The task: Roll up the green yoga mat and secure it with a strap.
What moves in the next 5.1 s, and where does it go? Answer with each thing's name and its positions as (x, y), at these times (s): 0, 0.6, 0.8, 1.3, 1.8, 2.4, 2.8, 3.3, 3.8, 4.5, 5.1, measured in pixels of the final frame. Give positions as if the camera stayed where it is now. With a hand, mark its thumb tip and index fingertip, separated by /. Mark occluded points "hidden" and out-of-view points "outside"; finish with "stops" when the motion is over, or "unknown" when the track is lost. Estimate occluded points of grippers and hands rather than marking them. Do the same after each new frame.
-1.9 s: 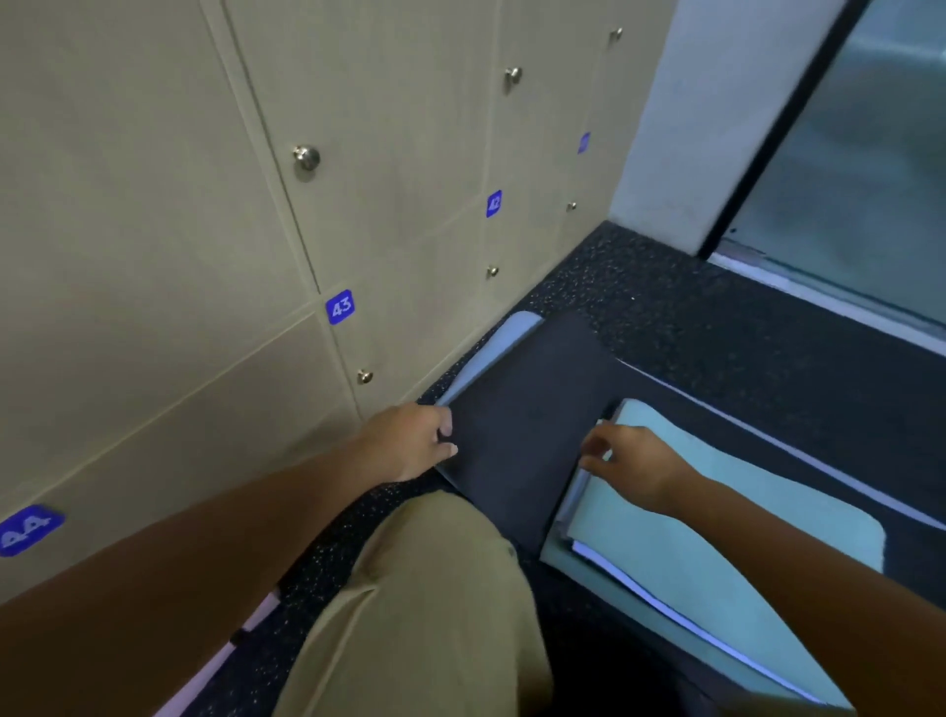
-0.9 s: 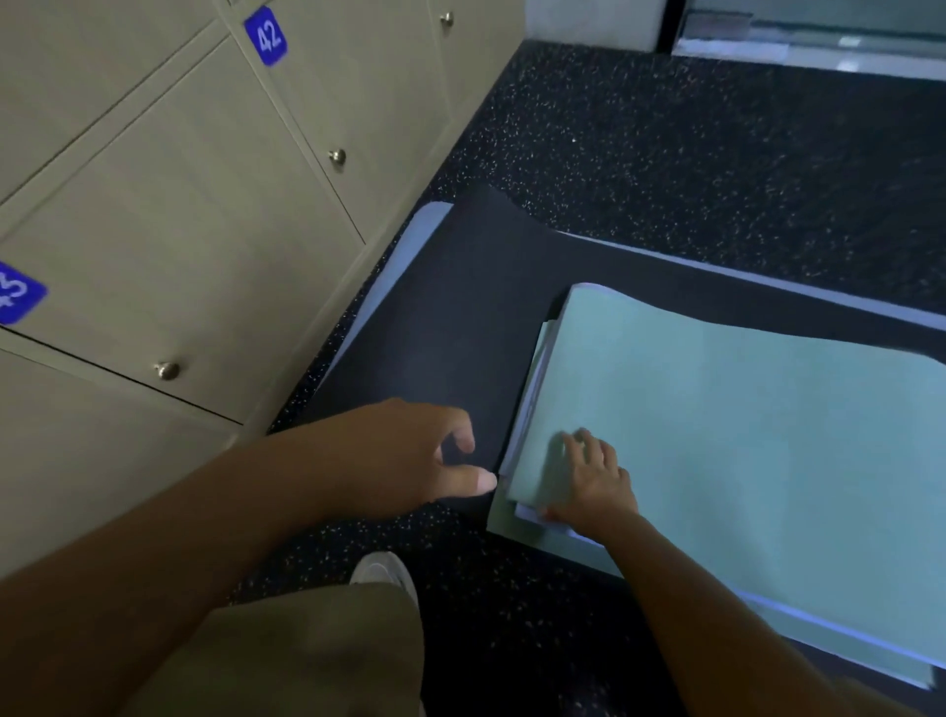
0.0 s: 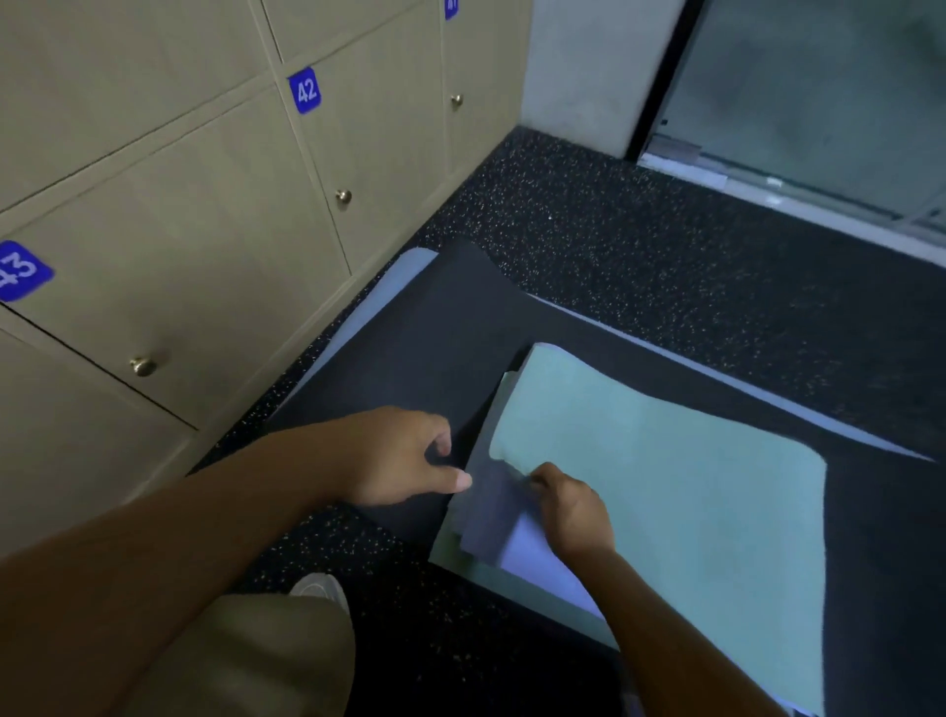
green yoga mat: (680, 503) (700, 415) (768, 476) (704, 480) (683, 422) outside hidden hidden hidden hidden hidden
left hand: (471, 477)/(450, 455) (617, 420)/(608, 338) (664, 403)/(651, 367) (669, 348)/(651, 356) (654, 327)/(616, 322) (661, 619)/(595, 533) unknown
right hand: (546, 485)/(535, 482) (746, 427)/(742, 433) (791, 420)/(791, 426) (751, 401)/(787, 386) (723, 531)/(734, 529) outside unknown

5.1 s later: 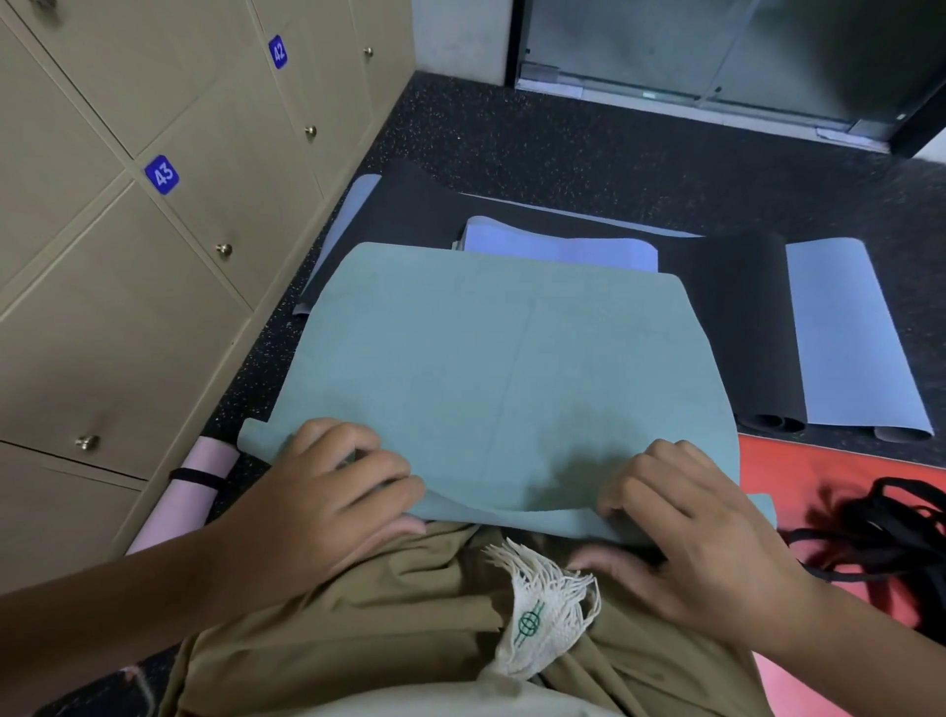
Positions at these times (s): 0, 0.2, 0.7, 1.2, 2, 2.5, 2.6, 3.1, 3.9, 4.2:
green yoga mat: (506, 387) (506, 385) (510, 383) (504, 374) (502, 375) (504, 372) (504, 370) (502, 357) (507, 351) (507, 344)
left hand: (426, 506)/(402, 482) (426, 495)/(393, 472) (425, 463)/(379, 472) (434, 455)/(373, 444) (425, 446)/(374, 457) (426, 450)/(384, 451) (424, 436)/(385, 446) (427, 397)/(396, 414) (430, 384)/(414, 405) (442, 371)/(423, 378)
right hand: (570, 533)/(616, 506) (570, 523)/(617, 501) (578, 506)/(626, 501) (584, 484)/(641, 478) (577, 491)/(610, 472) (586, 453)/(616, 458) (586, 438)/(616, 451) (586, 408)/(616, 415) (599, 416)/(635, 425) (595, 419)/(628, 410)

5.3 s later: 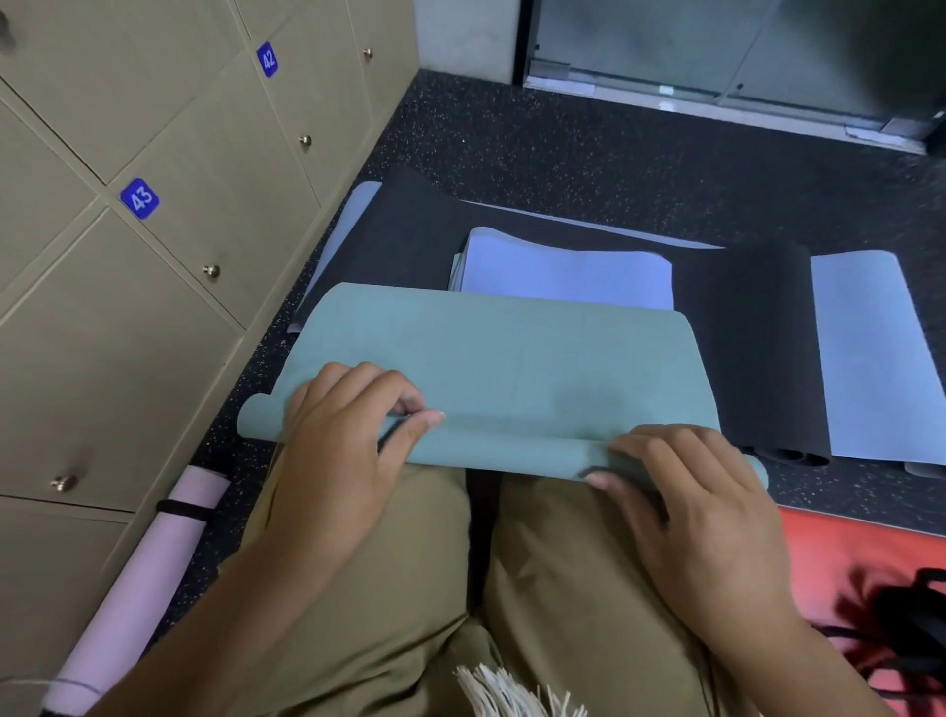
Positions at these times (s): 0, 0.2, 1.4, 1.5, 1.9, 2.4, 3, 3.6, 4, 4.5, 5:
green yoga mat: (503, 392) (501, 383) (499, 353) (501, 353) (509, 346) (510, 336) (515, 325) (507, 312) (508, 298) (509, 282) (530, 304)
left hand: (434, 410)/(415, 418) (428, 436)/(415, 404) (429, 396)/(430, 356) (427, 398)/(427, 343) (443, 375)/(433, 337) (454, 320)/(445, 313) (463, 340)/(446, 301) (468, 296)/(455, 288) (465, 320)/(454, 269) (474, 283)/(444, 252) (478, 344)/(453, 290)
right hand: (603, 465)/(622, 450) (610, 439)/(616, 432) (581, 423)/(604, 356) (579, 417)/(606, 352) (593, 379)/(609, 361) (602, 369)/(617, 343) (610, 326)/(607, 326) (585, 326)/(584, 301) (581, 289)/(581, 293) (557, 295)/(587, 270) (599, 350)/(639, 302)

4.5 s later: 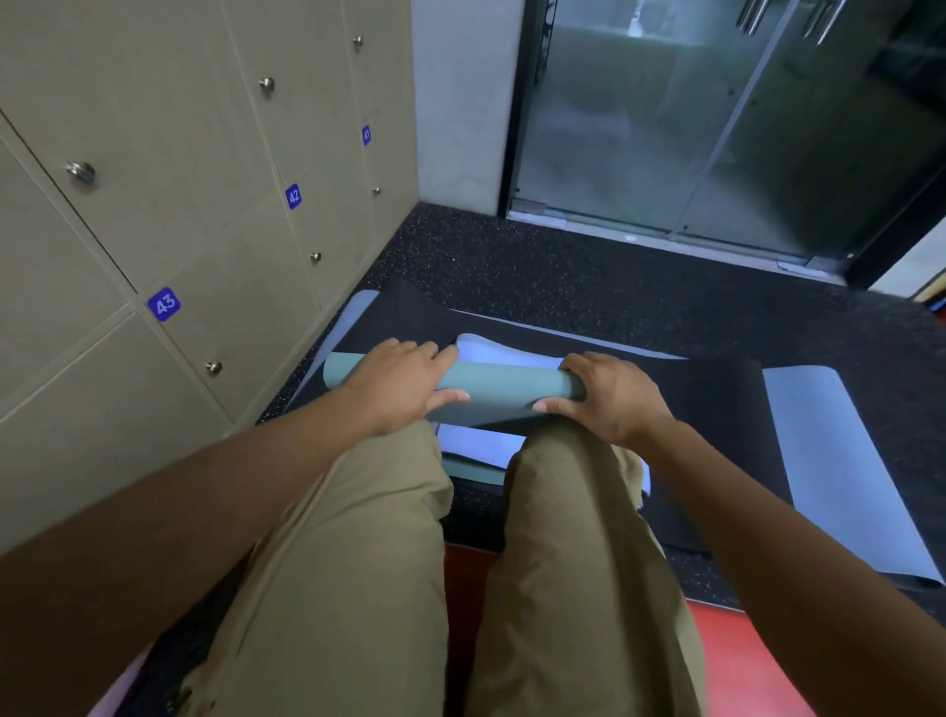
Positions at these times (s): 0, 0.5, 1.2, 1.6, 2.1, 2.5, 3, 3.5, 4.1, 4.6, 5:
green yoga mat: (495, 389) (512, 414) (496, 659) (497, 652) (489, 617) (486, 597) (485, 565) (493, 546) (495, 525) (495, 499) (510, 476)
left hand: (464, 389)/(438, 360) (468, 449)/(448, 400) outside/(415, 706) outside/(431, 678) outside/(458, 635) (436, 669)/(462, 612) (426, 694)/(463, 609) (449, 631)/(471, 537) (448, 605)/(472, 522) (472, 533)/(480, 461) (502, 528)/(507, 456)
right hand: (537, 402)/(563, 379) (570, 457)/(604, 414) outside outside/(590, 715) (567, 648)/(586, 638) (570, 680)/(569, 638) (567, 593)/(560, 578) (572, 628)/(570, 559) (554, 554)/(566, 502) (578, 551)/(584, 492) (569, 501)/(577, 451)

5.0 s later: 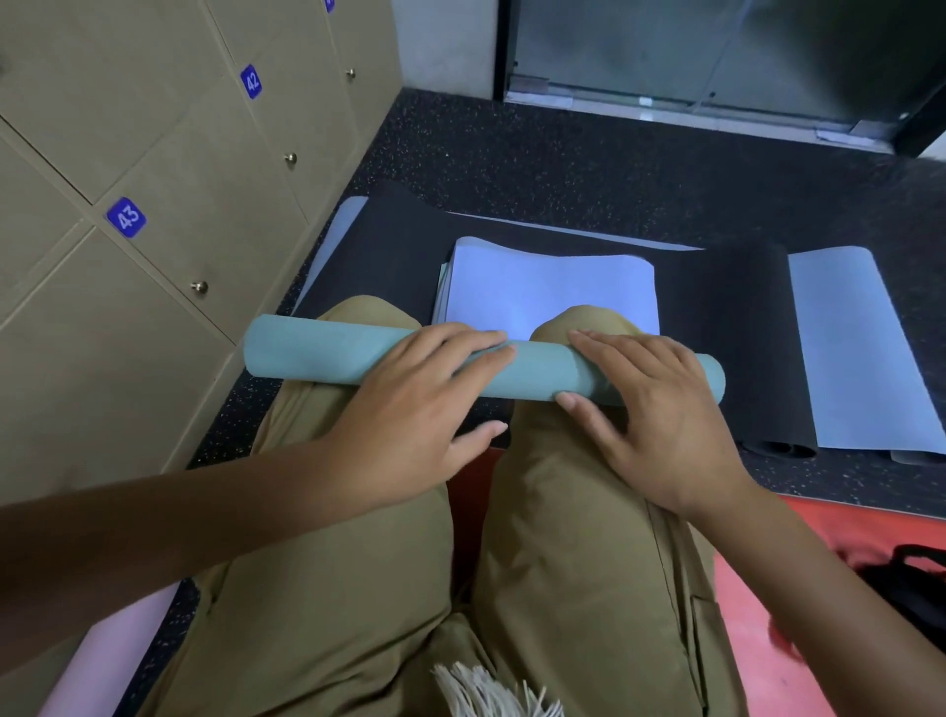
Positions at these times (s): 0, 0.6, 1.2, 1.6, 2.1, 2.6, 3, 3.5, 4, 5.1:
green yoga mat: (503, 370) (488, 341) (541, 234) (636, 160) (542, 322) (581, 282) (686, 301) (627, 358) (626, 370) (630, 372)
left hand: (496, 422)/(498, 349) (541, 377)/(486, 322) (564, 262)/(519, 232) (675, 238)/(634, 154) (590, 378)/(545, 314) (626, 336)/(569, 297) (697, 330)/(653, 298) (776, 394)/(719, 343) (754, 413)/(717, 345) (757, 403)/(714, 341)
right hand: (567, 390)/(576, 339) (602, 352)/(631, 314) (732, 214)/(808, 142) outside (572, 240)/(581, 122) (642, 190)/(645, 106) (870, 234)/outside (943, 407)/outside (921, 546)/(922, 513) outside/(924, 508)

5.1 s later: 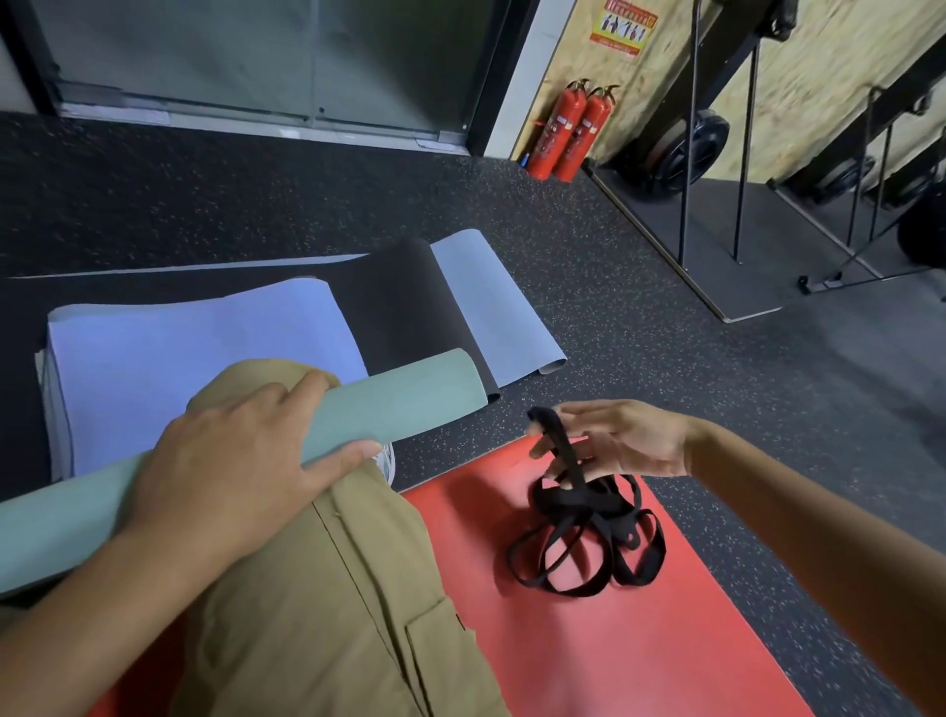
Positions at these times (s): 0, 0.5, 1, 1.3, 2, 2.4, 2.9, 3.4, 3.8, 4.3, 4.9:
green yoga mat: (251, 458) (231, 467) (202, 483) (190, 486) (156, 486) (199, 455) (210, 444) outside hidden outside outside
black elastic strap: (557, 441) (513, 423) (448, 412) (412, 423) (366, 427) (336, 406) (293, 373) outside outside outside outside
left hand: (375, 439)/(337, 380) (376, 444)/(329, 393) (385, 450)/(322, 411) (380, 454)/(319, 413) (383, 485)/(323, 383) (334, 495)/(291, 363) (285, 463)/(230, 363) outside outside outside outside
right hand: (561, 425)/(533, 437) (500, 422)/(477, 400) (435, 432)/(420, 381) (423, 424)/(412, 393) (393, 462)/(378, 397) (407, 395)/(396, 301) (412, 347)/(399, 265) (221, 156)/(215, 62) outside outside outside

